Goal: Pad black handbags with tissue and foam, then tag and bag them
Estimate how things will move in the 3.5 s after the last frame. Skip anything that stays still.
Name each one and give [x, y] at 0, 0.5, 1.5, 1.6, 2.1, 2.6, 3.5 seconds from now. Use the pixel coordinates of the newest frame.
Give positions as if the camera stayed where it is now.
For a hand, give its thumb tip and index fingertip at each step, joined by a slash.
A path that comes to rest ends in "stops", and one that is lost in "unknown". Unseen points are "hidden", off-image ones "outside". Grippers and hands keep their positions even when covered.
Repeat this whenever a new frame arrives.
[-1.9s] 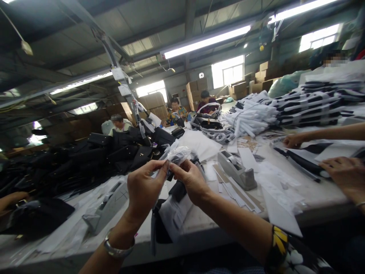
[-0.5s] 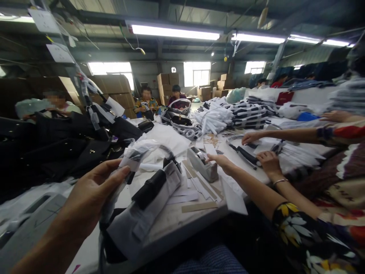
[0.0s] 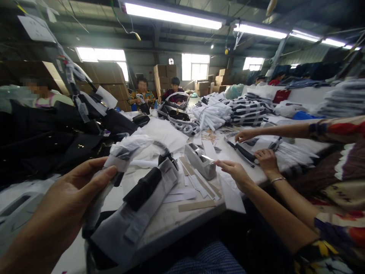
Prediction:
black handbag wrapped in white tissue: [136, 207] [135, 209] [133, 213] [127, 218] [127, 224] [127, 226] [131, 232]
piece of clear tape: [208, 158] [213, 163] [185, 179] [147, 187] [129, 178] [134, 176] hidden
left hand: [119, 168]/[113, 162] [115, 168]/[109, 164] [124, 171]/[122, 163] [128, 174]/[126, 164] [131, 188]/[127, 175] [126, 186]/[131, 172] [139, 192]/[132, 176]
right hand: [217, 161]/[214, 163] [216, 163]/[215, 165] [191, 179]/[187, 179] [152, 189]/[151, 188] [131, 184]/[145, 193] [141, 186]/[138, 181] [145, 192]/[151, 158]

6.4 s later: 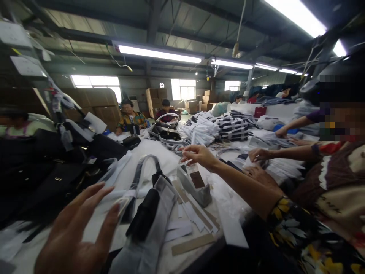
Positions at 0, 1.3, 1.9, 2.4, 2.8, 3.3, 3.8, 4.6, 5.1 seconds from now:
black handbag wrapped in white tissue: [147, 228] [147, 228] [147, 228] [147, 228] [147, 228] [147, 228] [147, 228] [147, 228] [121, 270]
brown hang tag with string: [197, 180] [162, 211] [158, 233] [153, 223] [150, 250] [168, 244] [155, 254] [143, 236] [157, 226]
left hand: [113, 209]/[113, 190] [142, 193]/[142, 182] [156, 203]/[160, 192] [153, 200]/[153, 188] [153, 202]/[154, 192] [160, 209]/[166, 200] [133, 202]/[139, 191] [58, 242]/[66, 242] [78, 238]/[88, 217]
right hand: [182, 154]/[183, 155] [169, 217]/[163, 212] [155, 240]/[158, 208] [171, 227]/[168, 214] [176, 241]/[173, 238] [174, 240]/[170, 223] [147, 217]/[142, 213] [129, 218]/[130, 223] [146, 207]/[146, 209]

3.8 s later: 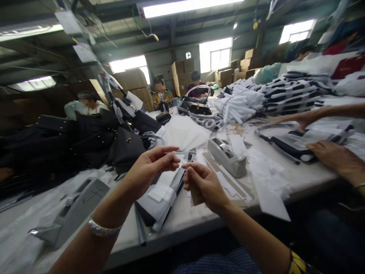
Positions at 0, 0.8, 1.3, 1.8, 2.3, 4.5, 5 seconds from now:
black handbag wrapped in white tissue: [161, 196] [161, 196] [177, 191] [185, 195] [190, 196] hidden hidden
brown hang tag with string: [196, 194] [180, 186] [193, 180] [198, 201] [213, 189] [210, 175] [218, 174]
left hand: [175, 154]/[178, 149] [128, 178]/[132, 179] [140, 175]/[143, 164] [187, 181]/[187, 161] [202, 177]/[193, 160] unknown
right hand: [187, 168]/[182, 166] [170, 172]/[170, 176] [183, 163]/[183, 167] [194, 177]/[193, 180] [198, 170]/[192, 171] [196, 185]/[192, 139] [204, 194]/[192, 142]

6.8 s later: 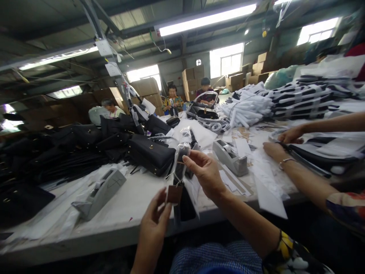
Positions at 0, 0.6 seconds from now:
brown hang tag with string: [175, 194] [187, 211]
left hand: [174, 204]/[168, 190] [176, 188]/[171, 175]

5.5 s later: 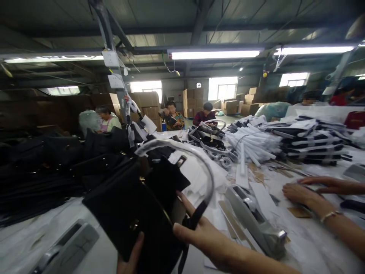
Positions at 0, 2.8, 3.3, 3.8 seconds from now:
black handbag with gold clasp: [137, 217] outside [170, 262] [183, 272]
left hand: [141, 232]/[133, 224] outside outside outside/[135, 269]
right hand: [175, 225]/[176, 192] [220, 251]/[210, 237] outside/[239, 260] outside/[224, 249]

